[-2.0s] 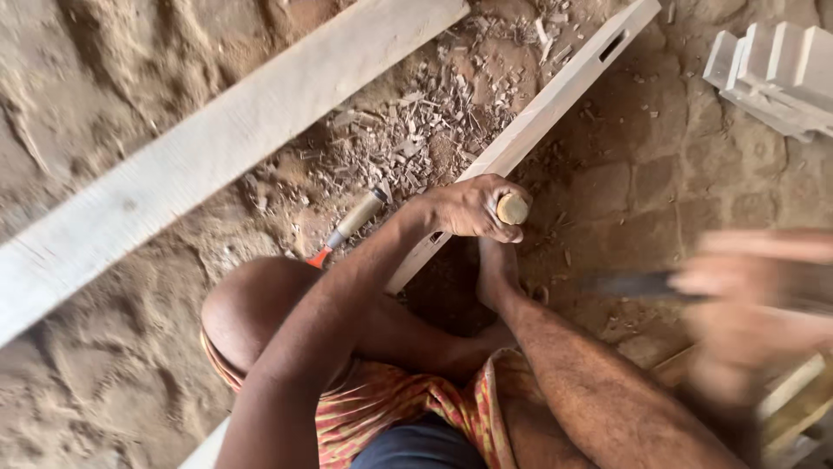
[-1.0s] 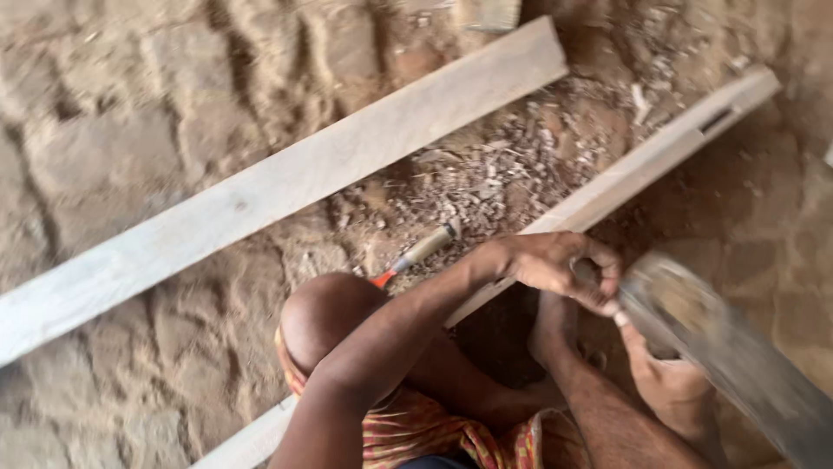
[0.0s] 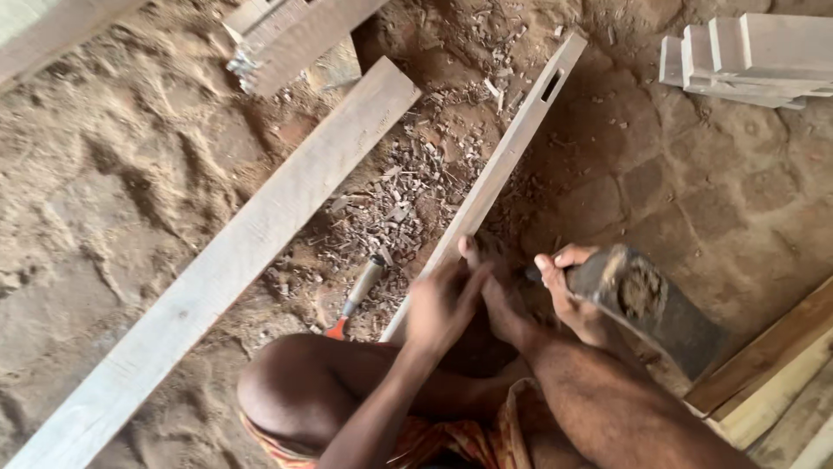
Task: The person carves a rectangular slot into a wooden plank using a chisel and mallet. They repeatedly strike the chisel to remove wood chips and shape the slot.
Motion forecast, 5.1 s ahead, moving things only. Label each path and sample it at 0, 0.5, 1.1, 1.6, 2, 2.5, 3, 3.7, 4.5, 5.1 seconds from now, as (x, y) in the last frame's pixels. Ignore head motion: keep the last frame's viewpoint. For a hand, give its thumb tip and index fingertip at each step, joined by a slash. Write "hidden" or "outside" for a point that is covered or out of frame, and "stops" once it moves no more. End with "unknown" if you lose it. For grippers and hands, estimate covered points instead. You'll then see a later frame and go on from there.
narrow chisel with wooden handle: (456, 287) (493, 245) (488, 233) (484, 237) (491, 206) (438, 215) (393, 223) (371, 285) (466, 237) (506, 235)
adze hammer with dark handle: (605, 287) (626, 253) (627, 269) (631, 268) (620, 297) (611, 313) (633, 297) (606, 231) (654, 304) (733, 342)
left hand: (486, 275)/(474, 275) (509, 239)/(503, 237) (492, 225)/(485, 250) (508, 219)/(505, 219) (520, 199)/(504, 205) (497, 200)/(488, 155) (412, 269)/(405, 265) (418, 279)/(412, 279) (494, 249)/(473, 238) (546, 247)/(512, 243)
right hand: (543, 268)/(559, 269) (560, 246)/(578, 238) (565, 258)/(578, 251) (562, 255)/(582, 253) (555, 258)/(572, 250) (532, 274)/(553, 282) (556, 268)/(581, 264) (552, 224)/(568, 222) (584, 273)/(610, 269) (503, 313)/(490, 276)

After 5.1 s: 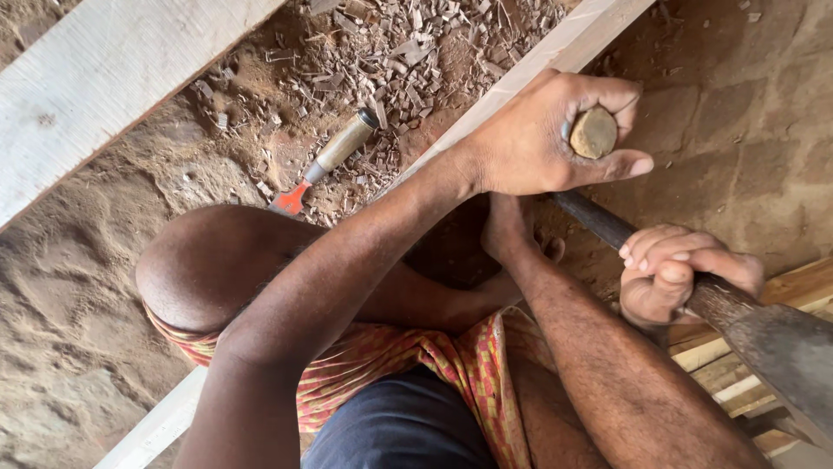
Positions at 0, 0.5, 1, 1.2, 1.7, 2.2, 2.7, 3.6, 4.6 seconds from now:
narrow chisel with wooden handle: (588, 134) (590, 129) (602, 120) (598, 88) (571, 138) (590, 129) (573, 136) (557, 139) (502, 181)
adze hammer with dark handle: (735, 315) (739, 310) (748, 295) (752, 255) (672, 164) (791, 196) outside outside (710, 221)
left hand: (644, 171)/(592, 148) (640, 166)/(587, 146) (632, 154)/(617, 129) (630, 150)/(625, 119) (585, 181)/(607, 120) (589, 174)/(606, 135) (565, 186)/(596, 140) (540, 195)/(574, 138) (577, 199)/(536, 181)
right hand: (495, 213)/(495, 167) (499, 212)/(496, 170) (495, 181)/(503, 148) (501, 164)/(506, 139) (506, 161)/(499, 147) (501, 183)/(511, 144) (524, 148)/(508, 143) (532, 154)/(532, 145) (636, 162)/(671, 170)

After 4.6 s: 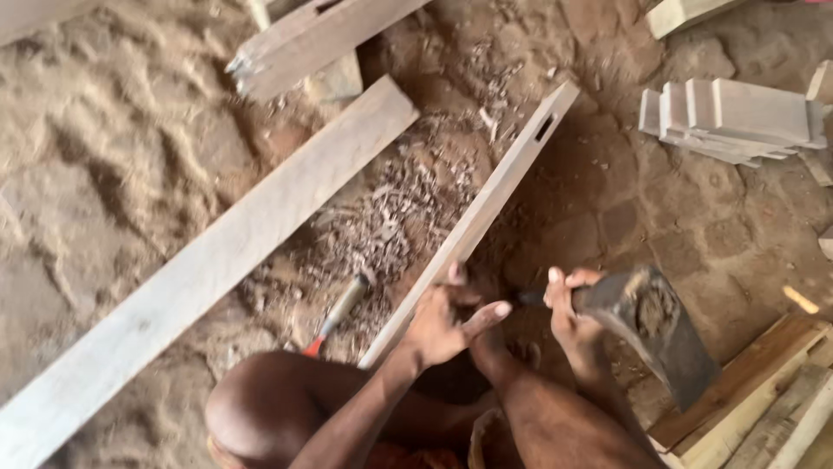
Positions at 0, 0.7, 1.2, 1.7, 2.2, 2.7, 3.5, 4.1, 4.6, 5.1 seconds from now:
narrow chisel with wooden handle: (461, 310) (417, 357) (462, 297) (390, 302) (340, 306) (357, 284) (374, 298) stops
wide chisel with orange neck and black cap: (329, 326) (329, 326) (329, 326) (329, 326) hidden hidden (330, 310) (427, 330) (500, 345) (504, 345)
adze hammer with dark handle: (618, 306) (628, 306) (627, 310) (610, 344) (629, 349) (627, 362) (647, 324) (647, 315) (675, 348) (714, 350)
left hand: (508, 310)/(485, 305) (452, 341)/(435, 363) (501, 260)/(488, 265) (477, 233)/(480, 196) (403, 265)/(396, 277) (425, 258)/(417, 265) (351, 288)/(346, 269) (527, 338)/(550, 285) (589, 387)/(608, 379) (594, 385)/(611, 374)
right hand: (552, 277)/(575, 276) (565, 279)/(588, 278) (560, 281)/(584, 280) (542, 294)/(556, 300) (572, 312)/(600, 317) (568, 324)/(596, 326) (471, 275)/(474, 255) (496, 292)/(505, 280) (645, 323)/(628, 298) (683, 338)/(676, 318)

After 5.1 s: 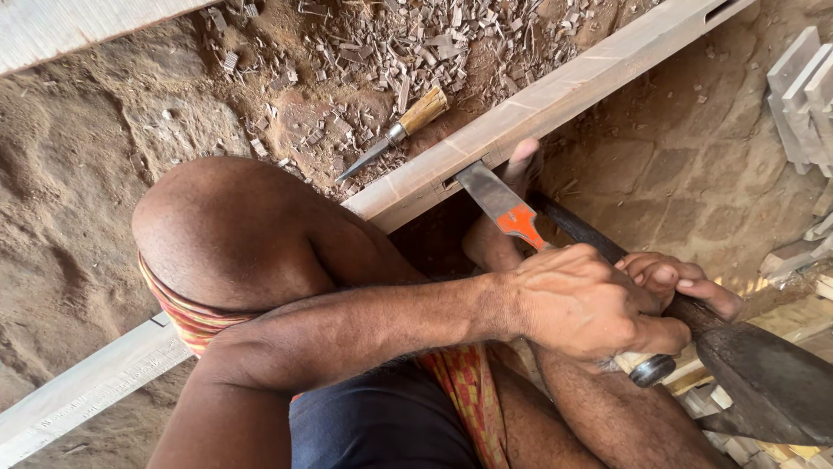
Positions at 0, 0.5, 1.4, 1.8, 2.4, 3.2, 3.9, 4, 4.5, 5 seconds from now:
wide chisel with orange neck and black cap: (560, 263) (554, 263) (550, 233) (549, 226) (555, 215) (553, 217) (600, 284) (705, 267) (721, 273) (718, 297)
adze hammer with dark handle: (709, 332) (708, 333) (754, 378) (787, 360) (791, 365) (750, 345) (718, 291) (720, 281) (694, 277) (678, 268)
left hand: (635, 340)/(667, 341) (626, 353)/(671, 345) (658, 308)/(736, 286) (660, 306)/(723, 269) (655, 278)/(703, 244) (597, 259)/(645, 237) (608, 309)/(633, 293) (660, 287)/(632, 276) (663, 231)/(596, 207) (663, 240)/(603, 224)
right hand: (686, 310)/(693, 291) (698, 296)/(689, 287) (800, 344)/(799, 342) (805, 335)/(806, 340) (740, 288)/(746, 299) (684, 263)/(697, 281) (706, 247)/(726, 264) (705, 243)/(721, 258) (684, 237)/(704, 251) (670, 225)/(683, 235)

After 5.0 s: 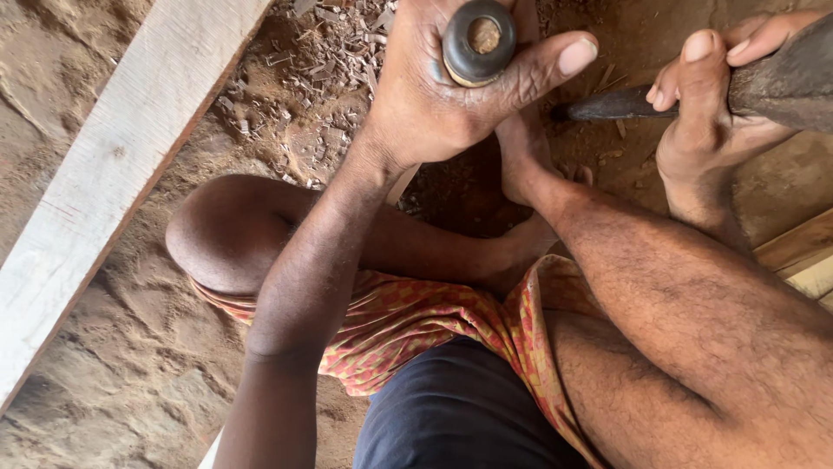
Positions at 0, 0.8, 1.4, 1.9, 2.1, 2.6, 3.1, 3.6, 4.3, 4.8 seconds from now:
wide chisel with orange neck and black cap: (475, 55) (498, 117) (515, 87) (553, 55) (538, 101) (525, 98) (518, 186) (436, 43) (435, 48) (419, 52)
adze hammer with dark handle: (755, 91) (803, 147) (680, 44) (711, 22) (737, 56) outside (822, 79) outside outside (827, 78)
left hand: (581, 55)/(516, 80) (564, 118)/(517, 123) (551, 108)/(577, 70) (582, 98)/(599, 68) (575, 103)/(596, 65) (597, 105)/(599, 78) (591, 207)/(611, 175) (517, 70)/(472, 61) (508, 25)/(460, 34) (498, 25)/(450, 49)
right hand: (708, 45)/(738, 47) (720, 100)/(754, 74) (666, 129)/(698, 125) (661, 118)/(699, 52) (641, 97)/(678, 42) (739, 19)/(787, 22) (712, 49)/(749, 59) (751, 44)/(797, 46) (772, 23)/(831, 18) (765, 26)/(817, 22)

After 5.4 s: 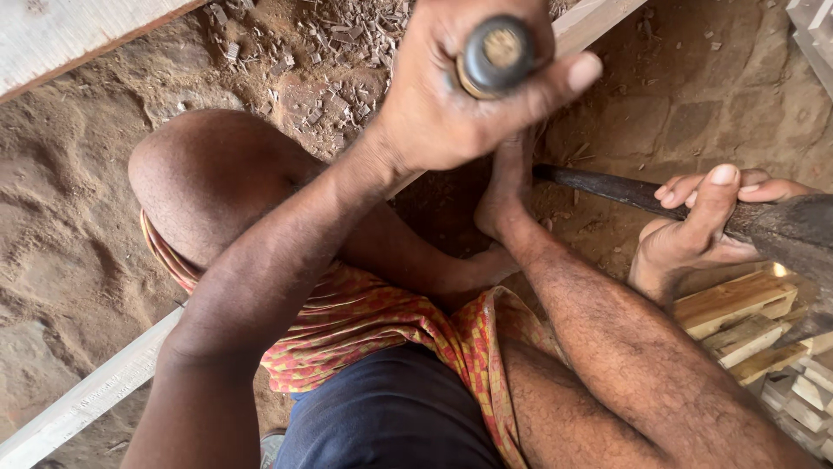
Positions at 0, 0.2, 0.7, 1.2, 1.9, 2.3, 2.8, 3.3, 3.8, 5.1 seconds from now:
wide chisel with orange neck and black cap: (485, 68) (518, 82) (568, 88) (617, 145) (617, 133) (607, 127) (598, 129) (565, 159) (397, 117) (546, 140)
adze hammer with dark handle: (755, 221) (749, 224) (742, 220) (771, 248) outside outside outside (735, 214) (739, 246) (715, 225)
left hand: (593, 71)/(535, 78) (606, 94)/(554, 92) (651, 107)/(592, 90) (674, 171)/(641, 141) (616, 152)/(646, 130) (605, 146)/(636, 131) (588, 156)/(622, 139) (591, 154)/(615, 127) (526, 227)/(536, 207) (614, 149)/(564, 151)
right hand: (729, 172)/(760, 184) (727, 171)/(757, 184) (727, 172)/(752, 182) (756, 215)/(783, 215) (587, 203)/(598, 166) (510, 208)/(534, 155) (712, 203)/(755, 186) (646, 184)/(672, 183) (697, 193)/(726, 209) (655, 181)/(696, 179)

